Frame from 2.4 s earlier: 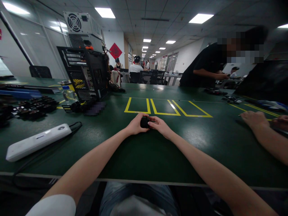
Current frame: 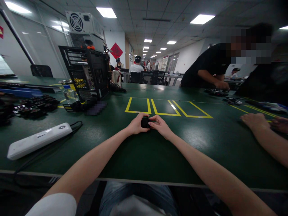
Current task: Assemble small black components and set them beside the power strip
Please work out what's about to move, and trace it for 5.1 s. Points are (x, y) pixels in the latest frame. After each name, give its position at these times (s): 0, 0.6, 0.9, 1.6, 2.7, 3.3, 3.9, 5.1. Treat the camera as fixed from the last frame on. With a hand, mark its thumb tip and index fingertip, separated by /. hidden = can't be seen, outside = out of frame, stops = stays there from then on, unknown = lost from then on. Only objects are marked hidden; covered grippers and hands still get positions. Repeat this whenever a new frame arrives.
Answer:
right hand: (150, 123)/(150, 120) (150, 123)/(150, 120) (150, 123)/(148, 118) (149, 124)/(149, 120) (149, 124)/(150, 118) (150, 124)/(150, 120) (149, 127)/(150, 120) (150, 134)/(149, 123)

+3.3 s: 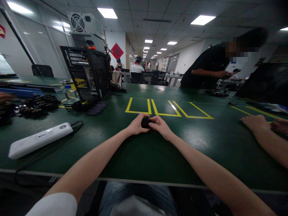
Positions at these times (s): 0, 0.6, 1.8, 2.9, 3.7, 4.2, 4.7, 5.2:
small black plastic component: (145, 123) (146, 123) (142, 121) (147, 138) (57, 154) (94, 134) (146, 124) (145, 124)
left hand: (149, 130)/(150, 117) (149, 129)/(150, 117) (147, 126)/(145, 116) (152, 146)/(155, 136) (63, 159)/(68, 146) (99, 140)/(102, 128) (149, 129)/(151, 122) (150, 132)/(151, 117)
right hand: (151, 124)/(151, 120) (150, 127)/(151, 120) (151, 134)/(149, 123) (153, 141)/(148, 124) (155, 129)/(152, 125) (149, 129)/(147, 126) (150, 121)/(149, 118) (150, 123)/(150, 118)

